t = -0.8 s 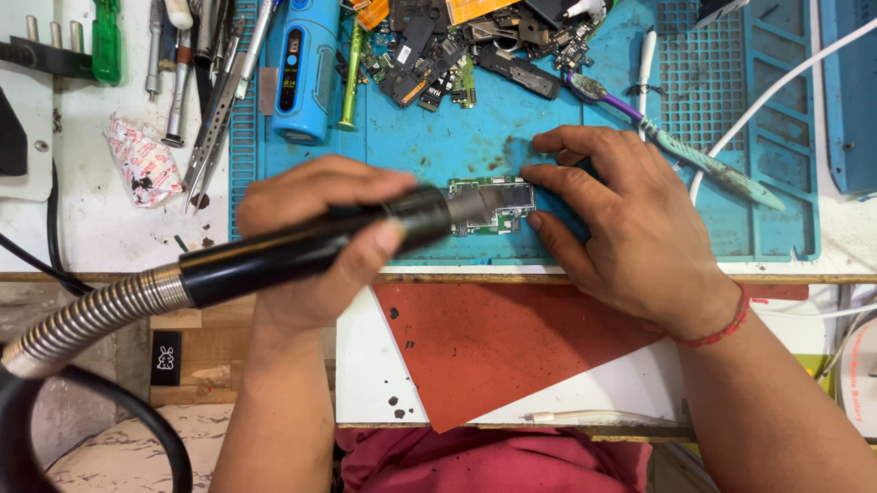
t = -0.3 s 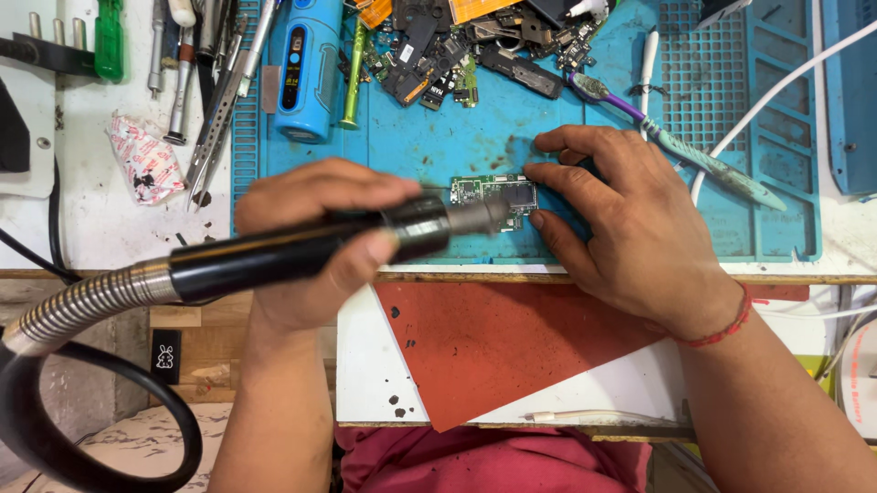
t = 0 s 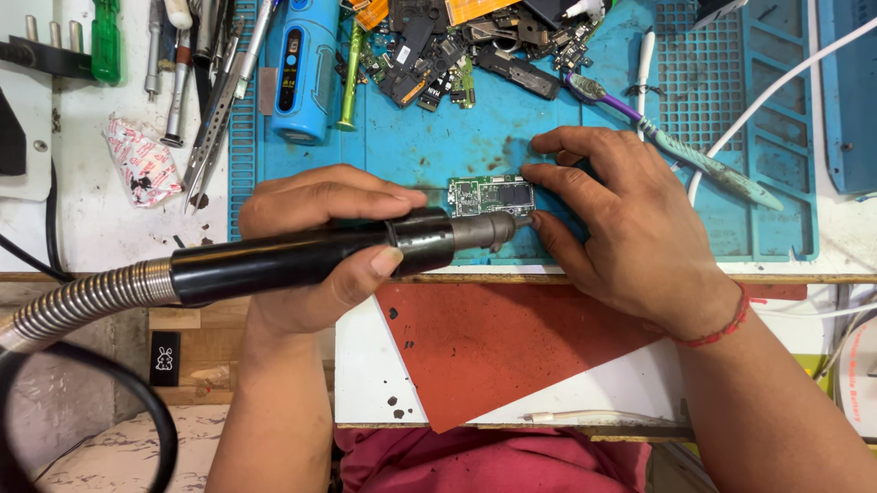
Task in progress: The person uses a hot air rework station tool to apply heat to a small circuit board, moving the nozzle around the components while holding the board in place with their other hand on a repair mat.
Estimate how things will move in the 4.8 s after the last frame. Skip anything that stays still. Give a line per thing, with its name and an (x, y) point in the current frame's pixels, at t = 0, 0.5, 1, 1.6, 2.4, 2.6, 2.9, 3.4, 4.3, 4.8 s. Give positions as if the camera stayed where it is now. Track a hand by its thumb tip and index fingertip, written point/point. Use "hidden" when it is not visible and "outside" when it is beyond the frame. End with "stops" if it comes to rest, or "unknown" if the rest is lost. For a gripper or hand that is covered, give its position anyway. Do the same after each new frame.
black hot air gun with metal nozzle: (322, 256) (322, 251) (313, 246) (319, 253) (301, 245) (298, 236) (313, 251) (301, 259) (278, 226) (305, 244)
left hand: (394, 239)/(397, 197) (392, 236)/(394, 200) (388, 227)/(389, 187) (393, 245)/(395, 202) (375, 230)/(383, 196) (372, 222)/(382, 188) (366, 224)/(377, 192) (354, 238)/(374, 203) (335, 204)/(358, 175) (372, 222)/(376, 185)
right hand: (539, 218)/(529, 169) (538, 218)/(528, 170) (539, 218)/(530, 169) (541, 217)/(530, 169) (543, 227)/(535, 159) (527, 230)/(528, 164) (535, 231)/(536, 166) (540, 231)/(538, 162) (533, 233)/(531, 165) (529, 233)/(526, 165)

